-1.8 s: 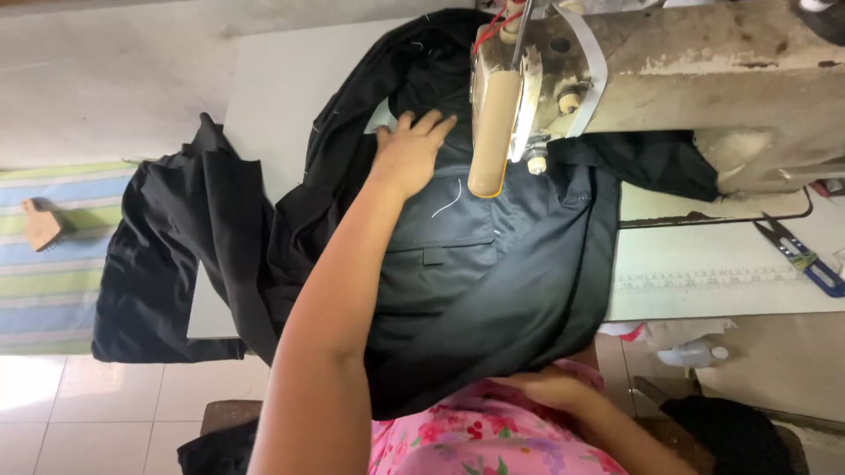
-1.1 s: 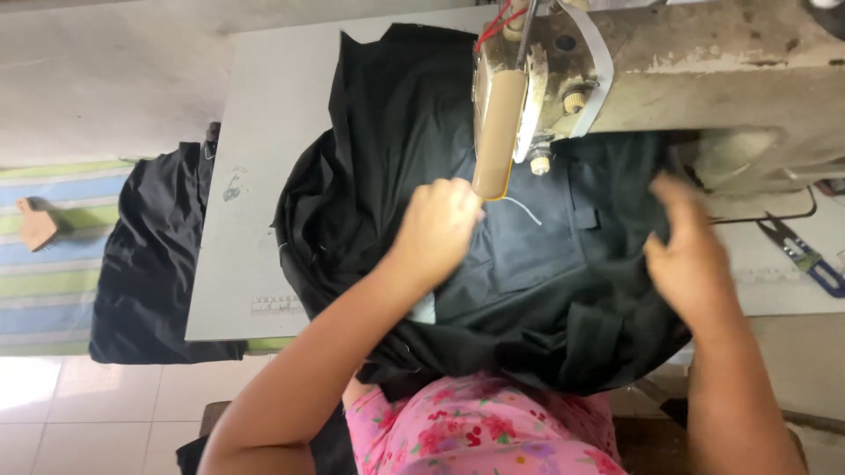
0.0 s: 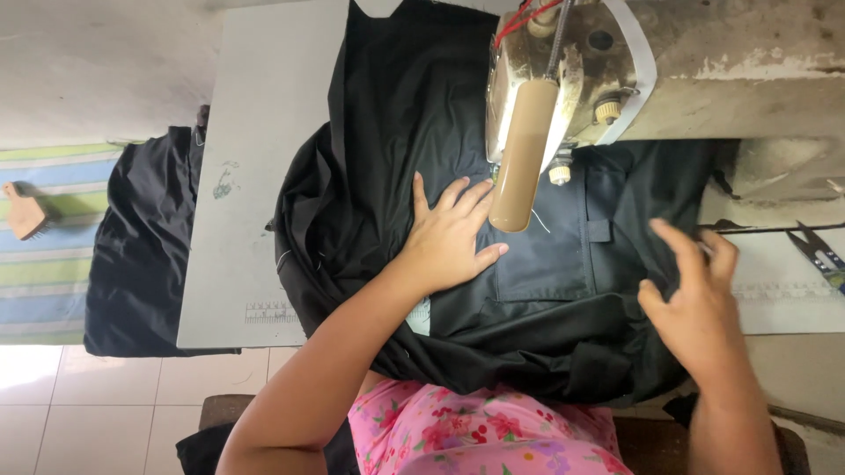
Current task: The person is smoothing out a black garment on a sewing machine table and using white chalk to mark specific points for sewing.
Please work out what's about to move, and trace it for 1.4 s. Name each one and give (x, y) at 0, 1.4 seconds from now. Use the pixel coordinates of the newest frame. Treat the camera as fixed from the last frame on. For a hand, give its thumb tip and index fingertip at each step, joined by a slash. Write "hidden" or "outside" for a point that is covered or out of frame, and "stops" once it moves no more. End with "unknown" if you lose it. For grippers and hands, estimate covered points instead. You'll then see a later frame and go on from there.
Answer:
black garment: (508, 244) (491, 222)
left hand: (506, 249)/(499, 193) (480, 302)/(503, 268)
right hand: (653, 286)/(663, 224) (648, 251)/(640, 192)

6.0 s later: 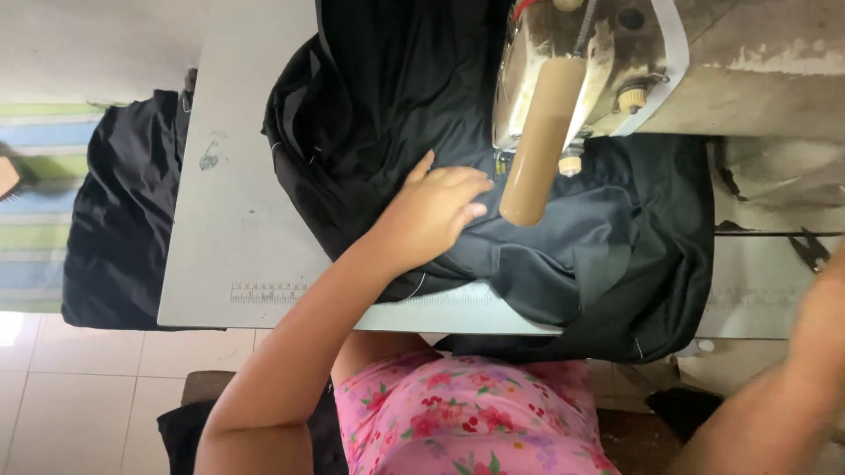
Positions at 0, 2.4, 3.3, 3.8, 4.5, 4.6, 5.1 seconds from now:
black garment: (495, 205) (484, 211) (450, 223) (444, 219) (443, 223) (449, 222) (437, 235)
blue-handled thread snips: (813, 252) (813, 252) (469, 279) (450, 257) (460, 264) (448, 263) (398, 434)
left hand: (478, 211)/(489, 192) (493, 134)/(496, 107) (431, 250)/(426, 251) (428, 243)/(424, 250) (450, 380)/(426, 347) (420, 375)/(429, 347) (385, 315)/(413, 299)

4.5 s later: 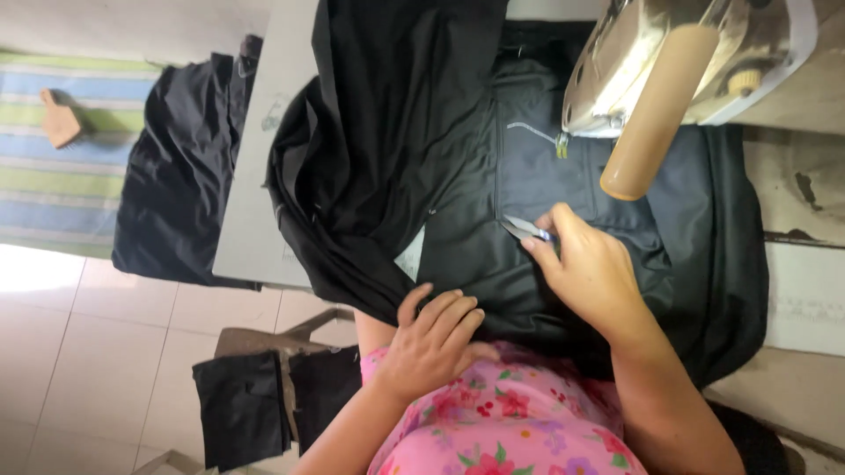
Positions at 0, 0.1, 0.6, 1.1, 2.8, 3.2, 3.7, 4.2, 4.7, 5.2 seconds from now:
black garment: (508, 191) (511, 192) (508, 200) (546, 130) hidden (558, 113) (561, 114) (517, 187) (500, 172) (513, 189)
blue-handled thread snips: (528, 231) (516, 228) (485, 371) (558, 178) (561, 163) (525, 177) (532, 185) (718, 224) outside outside
left hand: (500, 347)/(478, 313) (466, 341)/(479, 314) (447, 275)/(476, 261) outside unknown
right hand: (528, 244)/(549, 234) (515, 243)/(533, 231) (484, 369)/(467, 352) (562, 191)/(574, 184) (569, 160)/(578, 179) (545, 188)/(546, 197) (535, 182)/(548, 193) outside (530, 349)/(508, 334) (680, 182)/(666, 151)

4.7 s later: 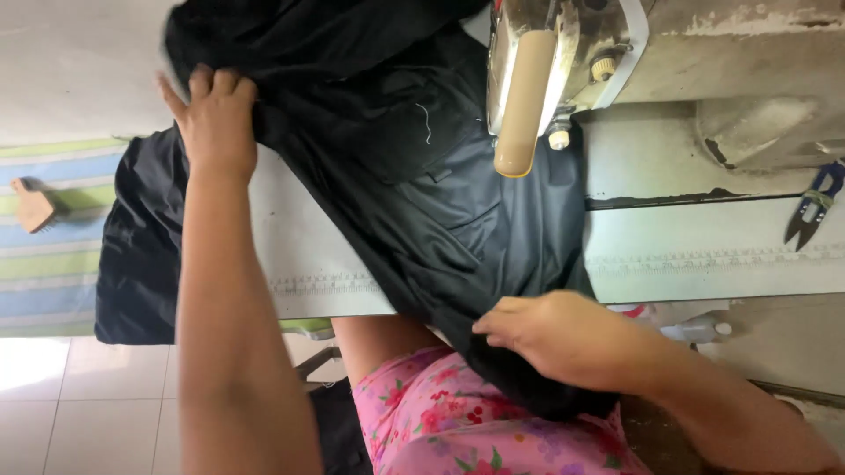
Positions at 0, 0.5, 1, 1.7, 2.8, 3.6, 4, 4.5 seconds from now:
black garment: (442, 185) (463, 201) (465, 178) (471, 228) (467, 209) (469, 202) (470, 209) (482, 207)
left hand: (233, 117)/(252, 100) (474, 136)/(479, 111) (427, 144)/(424, 139) (230, 298)/(221, 302) (455, 145)/(453, 123) (431, 174)/(453, 165) (422, 173)/(439, 170) (346, 264)/(335, 226)
right hand: (495, 341)/(475, 332) (606, 169)/(589, 144) (475, 223)/(462, 200) (666, 280)/(706, 295) (537, 122)/(565, 115) (535, 166)/(530, 169) (544, 159)/(525, 161) (612, 238)/(621, 192)

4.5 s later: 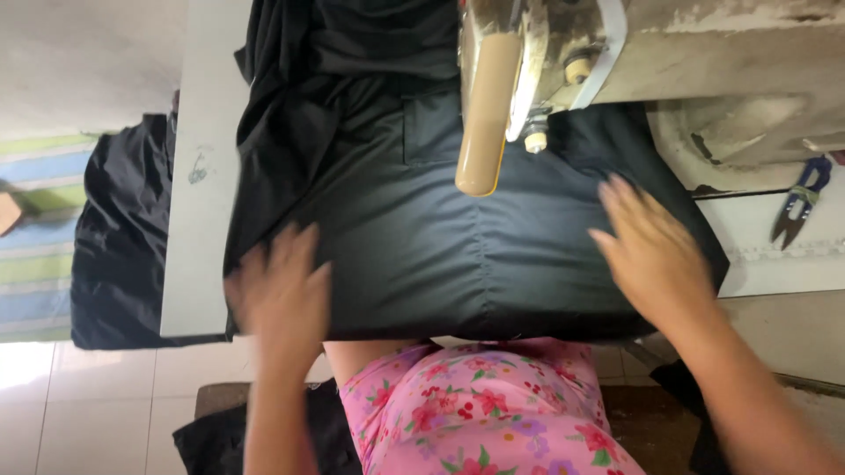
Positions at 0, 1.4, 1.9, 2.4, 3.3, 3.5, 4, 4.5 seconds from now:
black garment: (462, 205) (451, 205) (468, 202) (488, 199) stops
printed paper card: hidden outside outside outside (472, 212) (470, 204) (455, 198) (451, 196)
white tailor's chalk: hidden hidden hidden hidden hidden hidden (618, 230) (539, 221)
left hand: (322, 269)/(308, 229) (385, 185)/(390, 169) (341, 227)/(327, 185) (404, 274)/(413, 255) (462, 242)/(459, 201) (462, 229)/(461, 193) (468, 222)/(467, 186) (475, 220)/(466, 186)
right hand: (596, 236)/(606, 188) (467, 280)/(464, 266) (685, 227)/(676, 214) outside unknown

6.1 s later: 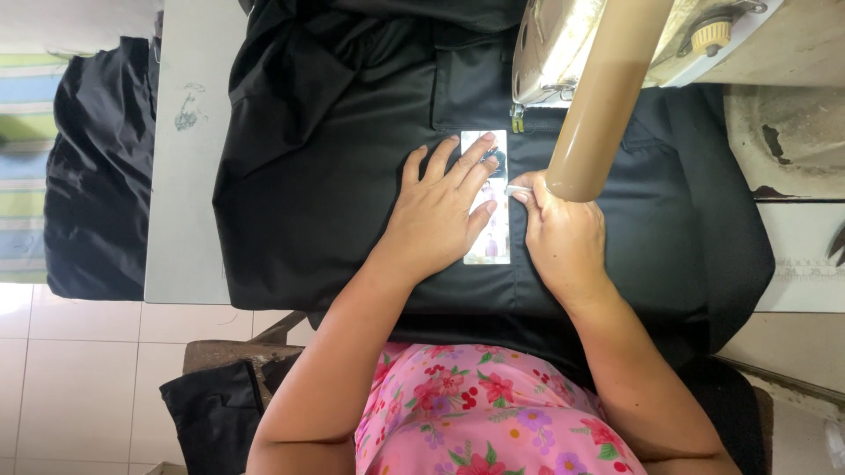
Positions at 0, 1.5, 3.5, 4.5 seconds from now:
black garment: (515, 172) (515, 172) (502, 213) (492, 156)
left hand: (490, 206)/(491, 172) (375, 255)/(387, 229) (264, 307)/(251, 280) (495, 229)/(509, 189)
right hand: (514, 193)/(521, 191) outside unknown

